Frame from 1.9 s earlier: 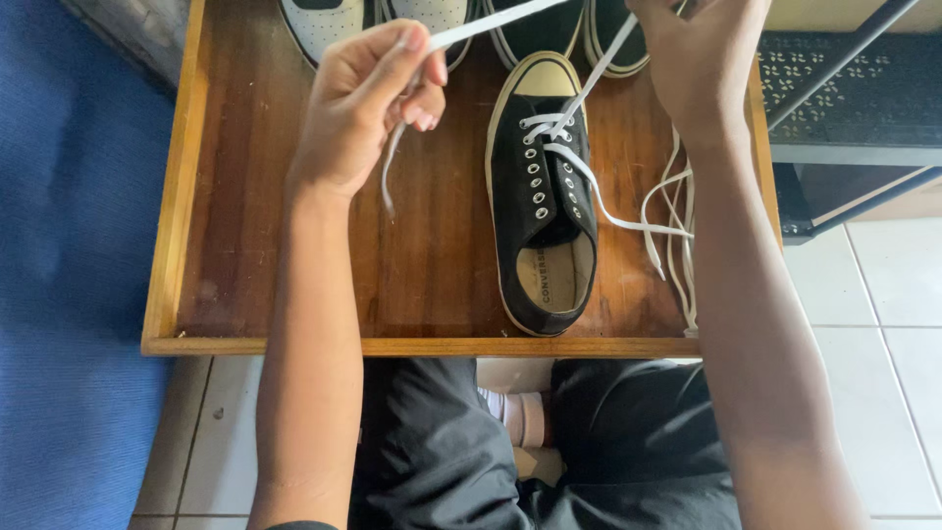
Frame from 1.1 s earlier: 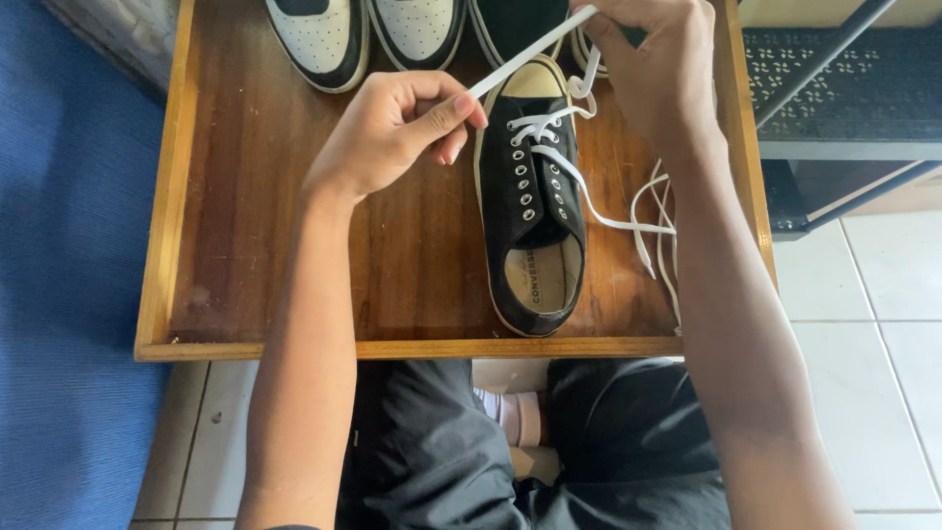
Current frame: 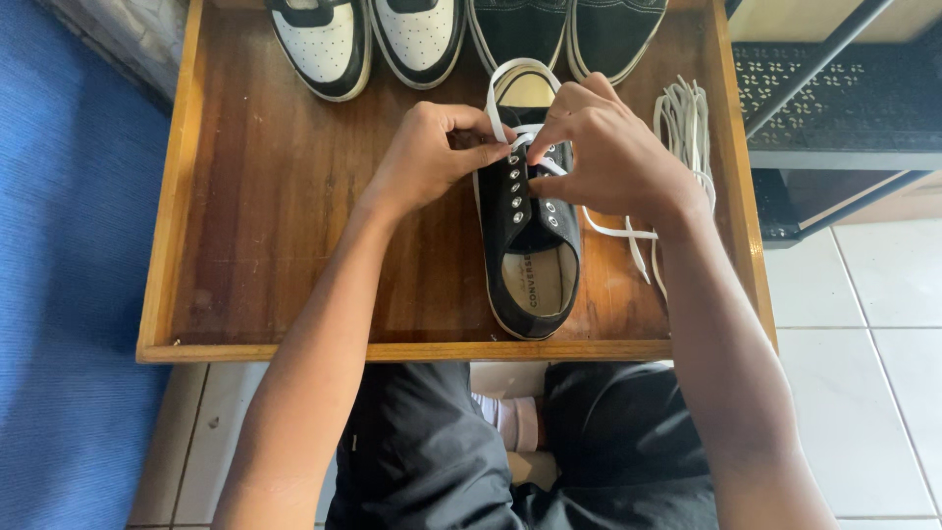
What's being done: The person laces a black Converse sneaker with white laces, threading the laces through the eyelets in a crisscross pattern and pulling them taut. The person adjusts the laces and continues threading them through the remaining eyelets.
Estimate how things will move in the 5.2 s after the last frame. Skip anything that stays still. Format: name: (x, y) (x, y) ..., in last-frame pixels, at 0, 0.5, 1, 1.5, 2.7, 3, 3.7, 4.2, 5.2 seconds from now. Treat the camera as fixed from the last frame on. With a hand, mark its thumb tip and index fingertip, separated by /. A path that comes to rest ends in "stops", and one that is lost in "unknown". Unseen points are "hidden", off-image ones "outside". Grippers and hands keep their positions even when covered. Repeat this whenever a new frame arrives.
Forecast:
white shoelace: (525, 138) (522, 137) (521, 134) (520, 134) (535, 151) (535, 153) (534, 152) (539, 150) (542, 154)
left hand: (509, 148)/(510, 137) (502, 157)/(500, 149) (501, 160)/(505, 148) (503, 162)/(504, 150) (491, 129)/(463, 137) (500, 130)/(488, 133) (519, 153)/(510, 150) (537, 253)/(540, 109) (535, 244)/(525, 121)
right hand: (535, 193)/(535, 161) (531, 171)/(530, 150) (524, 163)/(517, 148) (519, 166)/(521, 150) (611, 178)/(630, 174) (639, 212)/(647, 204) (621, 211)/(637, 187) (644, 231)/(657, 215) (657, 247)/(657, 234)

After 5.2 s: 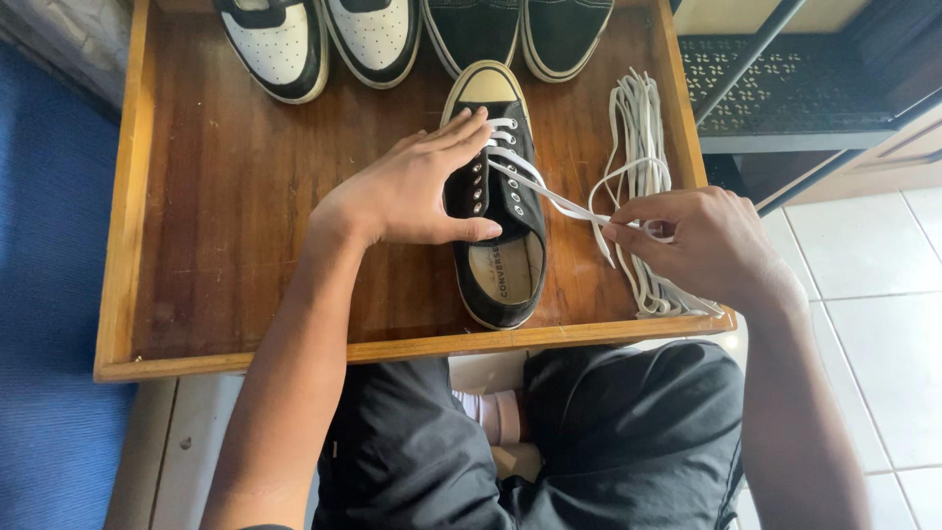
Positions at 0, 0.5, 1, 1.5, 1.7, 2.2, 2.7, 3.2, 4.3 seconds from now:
white shoelace: (500, 150) (503, 149) (506, 161) (512, 155) (506, 151) (547, 130) (542, 106) (534, 100) (489, 135)
left hand: (498, 238)/(482, 119) (495, 227)/(478, 120) (496, 222)/(520, 161) (497, 236)/(512, 146) (514, 245)/(516, 128) (547, 134)/(544, 123) (548, 92)/(545, 80) (526, 120)/(533, 71) (408, 36)/(403, 37)
right hand: (615, 234)/(615, 222) (620, 248)/(624, 244) (580, 214)/(578, 207) (544, 186)/(542, 198) (548, 165)/(542, 190) (571, 142)/(562, 165) (577, 127)/(571, 158) (556, 118)/(554, 151) (565, 154)/(555, 167)

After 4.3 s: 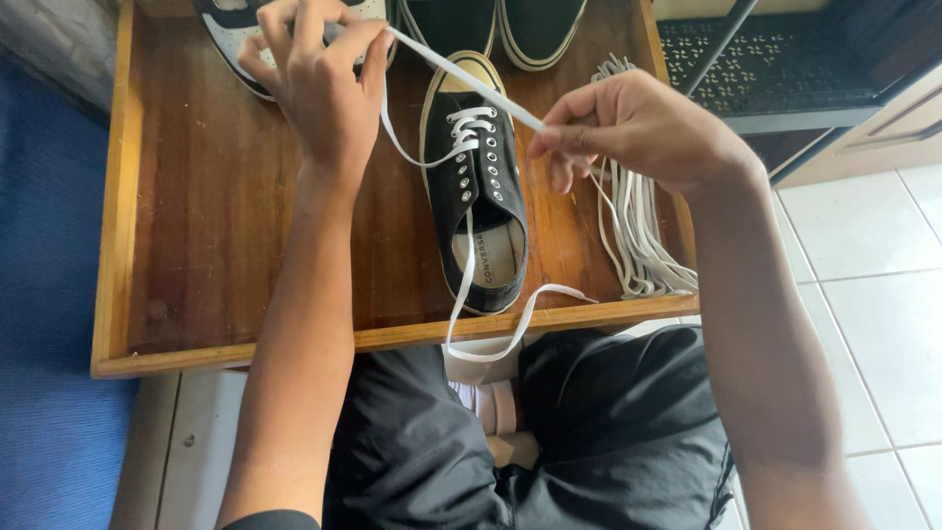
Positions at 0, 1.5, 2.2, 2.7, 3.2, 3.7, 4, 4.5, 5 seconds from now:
left hand: (386, 34)/(381, 35) (485, 176)/(462, 159) (489, 174)/(483, 154) (491, 157)/(485, 142) (418, 171)/(416, 176) (402, 199)/(376, 183) (327, 163)/(316, 165) (409, 185)/(378, 166) (380, 177)/(385, 192)
right hand: (543, 145)/(535, 158) (501, 127)/(503, 123) (509, 128)/(505, 121) (506, 132)/(504, 130) (541, 98)/(540, 100) (552, 91)/(552, 87) (538, 107)/(537, 102) (509, 129)/(507, 110) (499, 127)/(499, 110)

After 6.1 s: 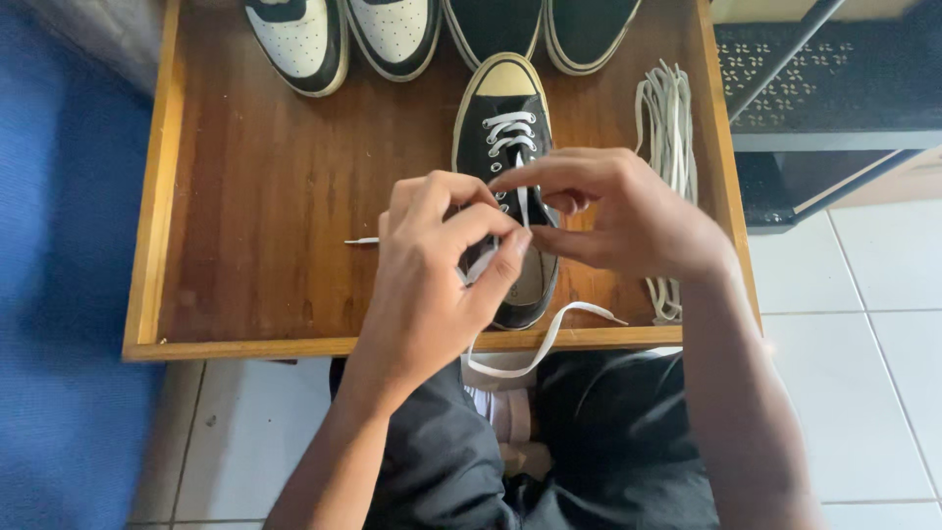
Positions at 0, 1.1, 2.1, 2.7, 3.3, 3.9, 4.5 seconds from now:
white shoelace: (512, 144) (524, 144) (515, 147) (508, 151) (509, 153) (529, 178) (507, 187)
left hand: (523, 240)/(511, 236) (521, 227)/(502, 221) (492, 239)/(504, 236) (482, 251)/(496, 250) (474, 248)/(481, 255) (591, 21)/(608, 9) (649, 91)/(674, 58)
right hand: (538, 220)/(512, 187) (551, 234)/(575, 223) (547, 281)/(535, 266) (547, 297)/(537, 278) (601, 350)/(583, 327) (691, 226)/(676, 208) (450, 347)/(407, 310)

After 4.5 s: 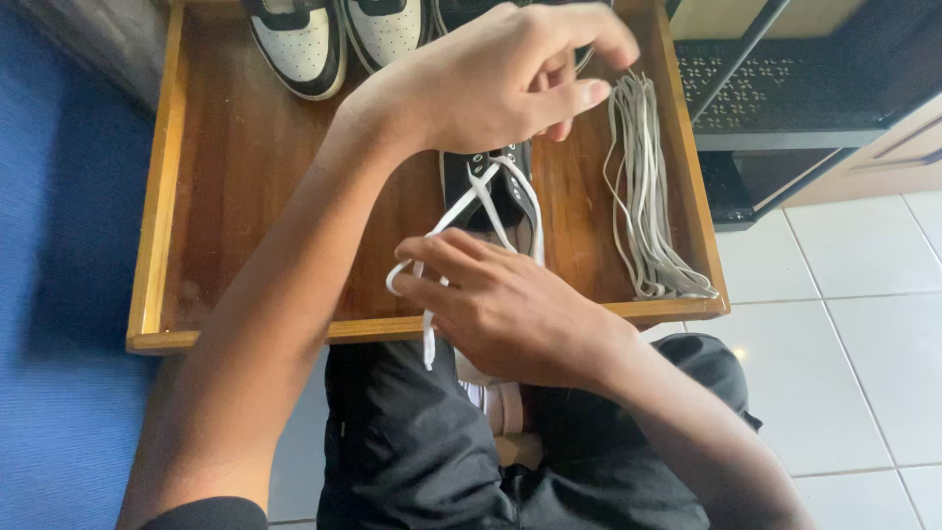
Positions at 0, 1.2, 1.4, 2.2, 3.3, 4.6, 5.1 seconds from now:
white shoelace: (487, 172) (494, 149) (490, 148) (498, 147) (494, 156) (487, 143) (468, 147)
left hand: (605, 85)/(626, 59) (473, 125)/(487, 112) (429, 59)/(436, 45) (495, 184)/(462, 170) (476, 176)/(470, 177) (476, 129)/(483, 145) (500, 140)/(499, 130)
right hand: (440, 320)/(399, 285) (518, 162)/(523, 172) (503, 176)/(523, 180) (625, 32)/(605, 73) (581, 219)/(581, 214) (498, 154)/(497, 145) (471, 123)/(472, 90)

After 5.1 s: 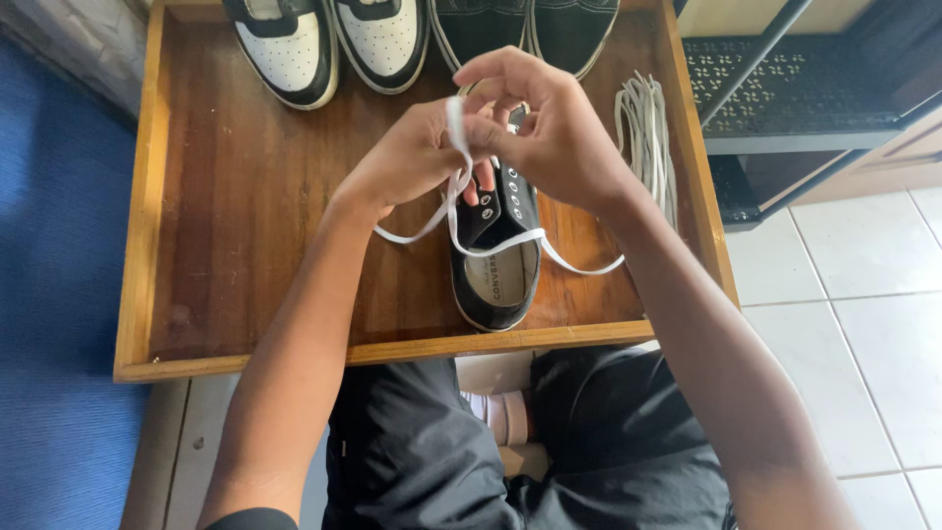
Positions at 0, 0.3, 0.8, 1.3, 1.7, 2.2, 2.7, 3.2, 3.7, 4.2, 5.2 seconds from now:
white shoelace: (468, 156) (471, 147) (465, 148) (498, 151) (498, 151) (483, 146) (499, 153) (496, 155) (495, 157) (493, 155) (504, 155)
left hand: (503, 149)/(500, 137) (463, 82)/(486, 136) (441, 70)/(485, 125) (366, 47)/(414, 91) (249, 96)/(270, 111) (382, 137)/(382, 127) (483, 173)/(470, 161) (483, 166)/(471, 163) (474, 166)/(464, 176) (460, 177)/(458, 190) (548, 182)/(542, 139)
right hand: (472, 133)/(473, 98) (482, 154)/(499, 173) (472, 131)/(478, 156) (628, 79)/(635, 110) (860, 40)/(835, 108) (699, 205)/(700, 165) (516, 172)/(526, 165) (502, 184)/(525, 182) (527, 177)/(550, 204) (542, 187)/(546, 208) (575, 163)/(566, 193)

